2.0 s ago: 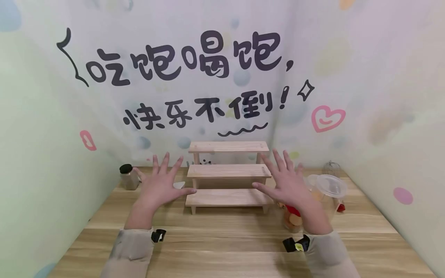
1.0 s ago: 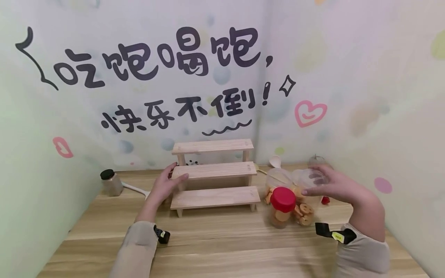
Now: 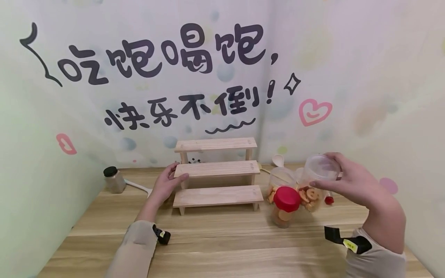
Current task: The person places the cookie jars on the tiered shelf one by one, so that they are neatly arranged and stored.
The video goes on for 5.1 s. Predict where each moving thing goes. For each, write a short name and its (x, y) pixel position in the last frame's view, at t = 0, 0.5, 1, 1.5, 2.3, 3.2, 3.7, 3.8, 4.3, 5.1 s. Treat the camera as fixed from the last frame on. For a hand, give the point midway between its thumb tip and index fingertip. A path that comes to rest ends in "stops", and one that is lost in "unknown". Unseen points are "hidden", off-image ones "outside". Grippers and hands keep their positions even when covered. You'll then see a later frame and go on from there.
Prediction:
tall clear cookie jar: (316, 183) (315, 168) (289, 159) (257, 153) (210, 137) (200, 139) (202, 134) (202, 134) (203, 133) (204, 129)
right hand: (316, 169) (317, 160) (293, 157) (266, 149) (216, 133) (202, 137) (205, 139) (205, 138) (207, 140) (208, 142)

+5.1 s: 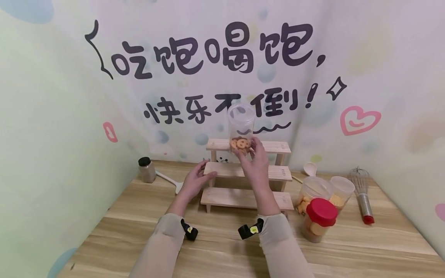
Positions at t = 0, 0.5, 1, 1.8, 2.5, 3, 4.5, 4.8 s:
right hand: (242, 143) (242, 143) (242, 144) (241, 145) (244, 144) (241, 139) (318, 202) (317, 211)

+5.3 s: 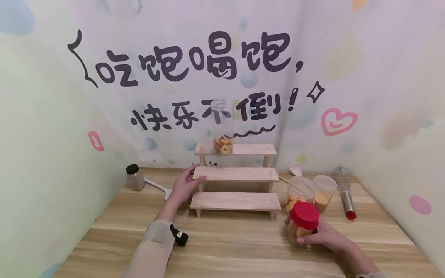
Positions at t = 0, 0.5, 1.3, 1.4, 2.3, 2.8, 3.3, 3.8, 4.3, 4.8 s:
red-lidded cookie jar: (302, 224) (302, 224) (298, 224) (298, 224) (288, 203) (270, 194) (267, 172) (270, 158) (269, 144) (261, 143)
right hand: (294, 224) (299, 227) (298, 224) (297, 223) (283, 207) (267, 197) (264, 176) (264, 160) (264, 145) (256, 144)

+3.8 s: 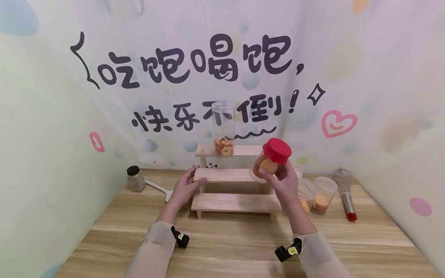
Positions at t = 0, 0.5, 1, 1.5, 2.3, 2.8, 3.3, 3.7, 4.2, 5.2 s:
red-lidded cookie jar: (271, 160) (270, 146) (262, 144) (258, 146) (255, 146) (257, 143) (256, 142) (257, 140) (256, 139) (254, 137)
right hand: (266, 161) (265, 146) (257, 145) (252, 148) (253, 149) (256, 148) (257, 147) (257, 147) (256, 149) (257, 151)

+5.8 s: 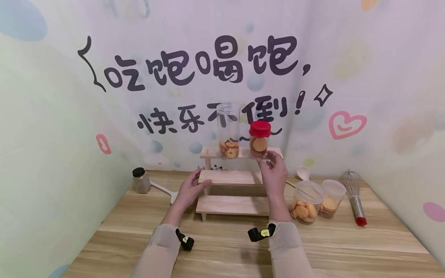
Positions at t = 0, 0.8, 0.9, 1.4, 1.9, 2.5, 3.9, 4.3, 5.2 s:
wide clear cookie jar: (306, 202) (306, 202) (306, 202) (306, 202) (306, 202) (306, 202) (301, 201) (305, 198) (264, 211)
right hand: (262, 154) (267, 145) (266, 144) (269, 143) (287, 172) (296, 194) (297, 204) (300, 200) (258, 215)

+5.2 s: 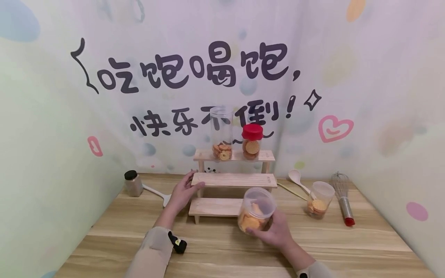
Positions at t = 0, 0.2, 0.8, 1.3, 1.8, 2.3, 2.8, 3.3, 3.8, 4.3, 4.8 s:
wide clear cookie jar: (256, 211) (239, 214) (205, 216) (209, 211) (218, 187) (228, 179) (227, 176) (226, 173) stops
right hand: (251, 216) (235, 217) (202, 220) (206, 213) (219, 189) (227, 183) stops

